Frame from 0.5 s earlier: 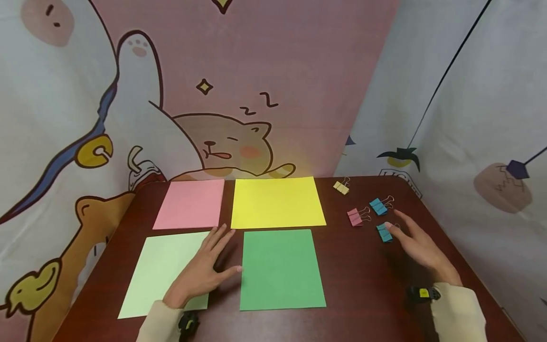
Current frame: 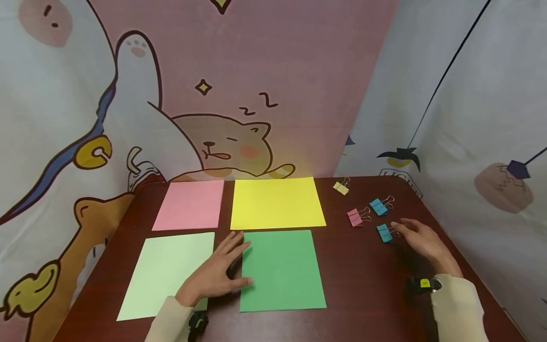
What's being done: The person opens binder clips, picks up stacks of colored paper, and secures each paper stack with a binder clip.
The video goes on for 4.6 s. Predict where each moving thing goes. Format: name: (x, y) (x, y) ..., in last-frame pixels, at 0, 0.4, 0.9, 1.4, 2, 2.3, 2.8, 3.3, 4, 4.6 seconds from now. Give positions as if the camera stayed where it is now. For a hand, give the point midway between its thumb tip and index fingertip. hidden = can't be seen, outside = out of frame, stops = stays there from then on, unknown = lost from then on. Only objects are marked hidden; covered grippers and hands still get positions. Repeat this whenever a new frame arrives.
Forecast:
blue binder clip: (385, 234) (385, 234) (384, 232) (386, 232) (386, 230) (390, 229) (389, 230) (384, 234) (375, 228) (362, 229)
right hand: (408, 221) (407, 229) (402, 232) (402, 236) (401, 232) (404, 231) (406, 232) (403, 233) (396, 226) (379, 228)

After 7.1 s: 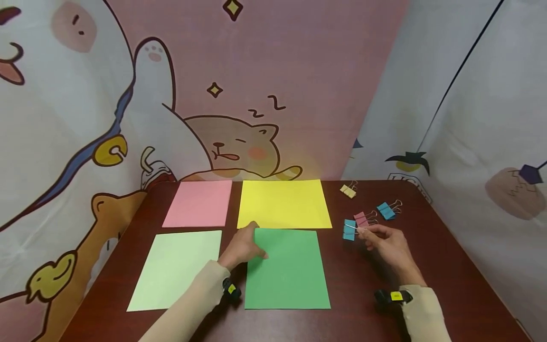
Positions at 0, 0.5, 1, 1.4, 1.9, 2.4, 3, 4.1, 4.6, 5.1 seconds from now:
green paper stack: (286, 267) (283, 264) (278, 246) (277, 241) (279, 240) (282, 240) (285, 240) (288, 252) (288, 266) (290, 273)
blue binder clip: (350, 230) (351, 227) (346, 223) (338, 221) (331, 225) (325, 229) (322, 230) (323, 242) (321, 254) (321, 261)
left hand: (270, 245) (270, 242) (264, 224) (262, 219) (263, 219) (265, 218) (268, 218) (272, 228) (273, 240) (275, 249)
right hand: (367, 229) (369, 226) (364, 222) (355, 221) (348, 224) (341, 227) (338, 230) (340, 243) (338, 254) (337, 260)

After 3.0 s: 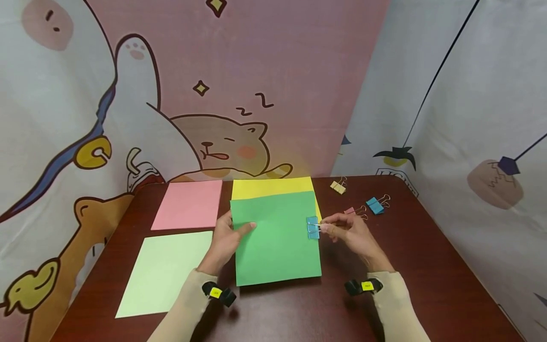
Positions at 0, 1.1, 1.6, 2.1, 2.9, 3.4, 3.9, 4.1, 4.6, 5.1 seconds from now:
green paper stack: (276, 238) (280, 251) (280, 264) (282, 271) stops
blue binder clip: (313, 227) (314, 239) (312, 251) (312, 258) stops
left hand: (259, 217) (263, 227) (265, 239) (266, 247) (258, 251) (256, 251) (251, 239) (251, 235) (253, 226) (250, 216)
right hand: (328, 227) (330, 239) (329, 250) (328, 256) (328, 257) (327, 254) (334, 239) (339, 231) (353, 215) (364, 208)

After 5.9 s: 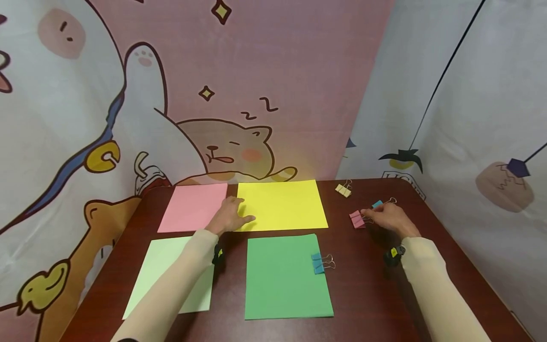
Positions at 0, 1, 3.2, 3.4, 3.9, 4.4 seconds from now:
pink binder clip: (356, 219) (356, 219) (355, 221) (353, 217) (354, 214) (353, 206)

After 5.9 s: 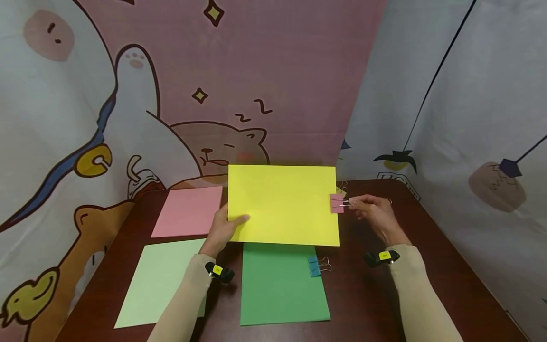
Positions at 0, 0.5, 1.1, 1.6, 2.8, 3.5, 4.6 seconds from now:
yellow paper stack: (283, 204) (284, 205) (284, 204) (282, 203) (277, 206) (276, 211) (275, 213)
pink binder clip: (337, 203) (334, 204) (334, 203) (330, 202) (317, 202) (315, 206) (316, 208)
left hand: (251, 209) (252, 210) (253, 211) (251, 210) (245, 209) (243, 217) (241, 219)
right hand: (357, 200) (354, 201) (352, 199) (350, 197) (334, 196) (330, 199) (337, 201)

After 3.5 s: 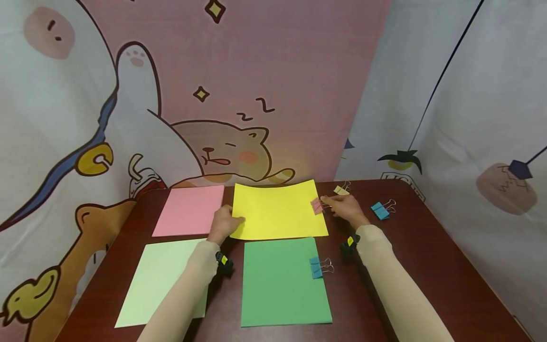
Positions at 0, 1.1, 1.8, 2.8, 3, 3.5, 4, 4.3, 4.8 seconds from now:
left hand: (245, 217) (242, 219) (229, 211) (191, 214) (188, 216) stops
right hand: (333, 199) (340, 202) (364, 196) (396, 196) (398, 197) (399, 202) (394, 206) (394, 208) (390, 204)

